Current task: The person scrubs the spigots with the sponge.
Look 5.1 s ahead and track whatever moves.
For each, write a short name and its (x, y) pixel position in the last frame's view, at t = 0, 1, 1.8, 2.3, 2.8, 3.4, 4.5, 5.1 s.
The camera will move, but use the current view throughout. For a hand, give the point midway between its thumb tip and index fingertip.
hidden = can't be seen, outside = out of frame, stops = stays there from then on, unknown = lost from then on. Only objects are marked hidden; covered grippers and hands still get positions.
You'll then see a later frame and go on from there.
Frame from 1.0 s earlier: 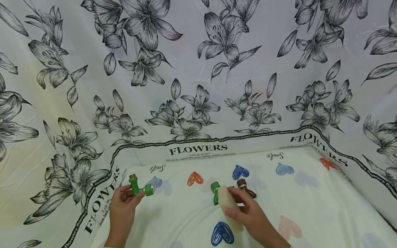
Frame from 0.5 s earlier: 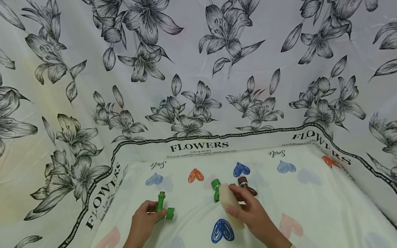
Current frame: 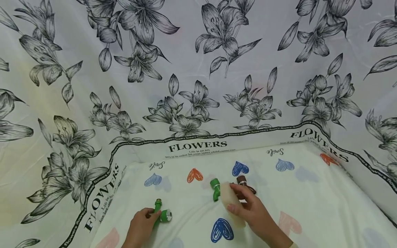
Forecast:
green spigot: (216, 189) (216, 189) (220, 191) (216, 189) (218, 184) (217, 193) (216, 186) (217, 197)
cream sponge: (231, 203) (243, 201) (243, 201) (242, 202) (233, 201) (233, 197) (227, 205) (232, 198)
left hand: (154, 212) (200, 168) (212, 181) (211, 178) (213, 175) (214, 185) (211, 184) (213, 189)
right hand: (224, 194) (236, 192) (236, 192) (234, 193) (225, 191) (226, 190) (220, 198) (224, 191)

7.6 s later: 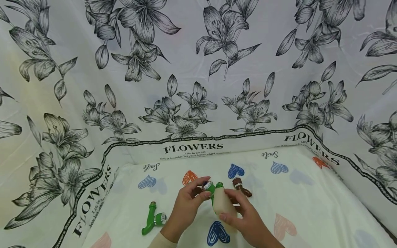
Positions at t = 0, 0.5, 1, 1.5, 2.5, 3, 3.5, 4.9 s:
cream sponge: (223, 206) (225, 202) (229, 190) (231, 191) (231, 193) (234, 192) (228, 197) (229, 196)
left hand: (207, 185) (202, 185) (200, 188) stops
right hand: (217, 200) (219, 197) (223, 184) (225, 186) (225, 190) (228, 186) (221, 194) (222, 193)

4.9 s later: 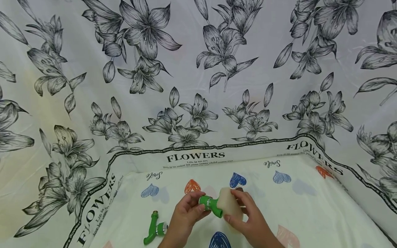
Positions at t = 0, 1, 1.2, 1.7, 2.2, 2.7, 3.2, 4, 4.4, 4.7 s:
green spigot: (212, 205) (215, 214) (215, 210) (219, 208) (212, 201) (213, 201) (217, 208) (213, 203) (212, 198) (215, 209)
cream sponge: (230, 205) (226, 206) (228, 206) (233, 201) (224, 209) (225, 208) (230, 203) (225, 209) (222, 212) (227, 205)
left hand: (201, 199) (218, 215) (218, 215) (217, 218) (214, 212) (214, 213) (217, 216) (215, 214) (213, 212) (216, 215)
right hand: (222, 202) (220, 203) (221, 200) (227, 194) (217, 205) (217, 204) (223, 198) (218, 205) (216, 207) (220, 201)

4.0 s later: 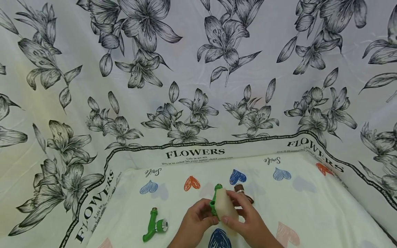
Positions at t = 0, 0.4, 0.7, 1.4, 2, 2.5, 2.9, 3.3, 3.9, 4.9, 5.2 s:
green spigot: (214, 201) (213, 196) (216, 207) (219, 207) (209, 197) (211, 197) (215, 202) (211, 197) (213, 199) (211, 197) (215, 200)
cream sponge: (226, 207) (223, 210) (228, 203) (232, 202) (221, 211) (225, 213) (229, 208) (224, 214) (228, 211) (223, 217) (227, 207)
left hand: (215, 212) (213, 210) (216, 214) (218, 216) (211, 206) (209, 204) (211, 207) (208, 203) (211, 208) stops

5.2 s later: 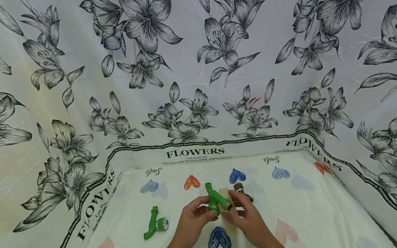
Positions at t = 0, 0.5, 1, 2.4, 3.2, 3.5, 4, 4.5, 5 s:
green spigot: (215, 198) (212, 195) (207, 195) (208, 199) (207, 203) (207, 202) (205, 201) (206, 205) (206, 206)
cream sponge: (227, 205) (225, 212) (220, 216) (227, 207) stops
left hand: (211, 205) (208, 201) (207, 201) (209, 204) (204, 202) (204, 200) (205, 202) (207, 204) (206, 205)
right hand: (221, 201) (217, 206) (213, 210) (220, 203) (223, 198) stops

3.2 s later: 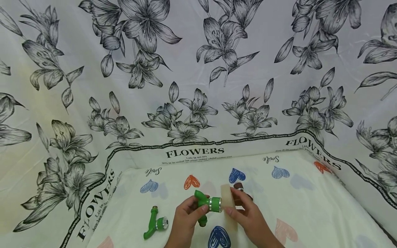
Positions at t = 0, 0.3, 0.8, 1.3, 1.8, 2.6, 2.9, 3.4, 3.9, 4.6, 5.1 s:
green spigot: (207, 203) (207, 201) (205, 201) (205, 204) (205, 204) (205, 205) (205, 205) (199, 200) (177, 190) (174, 199) (177, 197)
cream sponge: (228, 205) (227, 207) (226, 207) (227, 206) (227, 206) (228, 206) (227, 206) (225, 209) (228, 209) (231, 208) (238, 206)
left hand: (204, 201) (203, 199) (204, 201) (206, 204) (206, 205) (206, 205) (205, 205) (197, 196) (172, 184) (172, 194) (171, 196)
right hand: (223, 198) (223, 199) (221, 201) (221, 199) (221, 199) (222, 199) (221, 199) (219, 202) (222, 204) (226, 203) (233, 199)

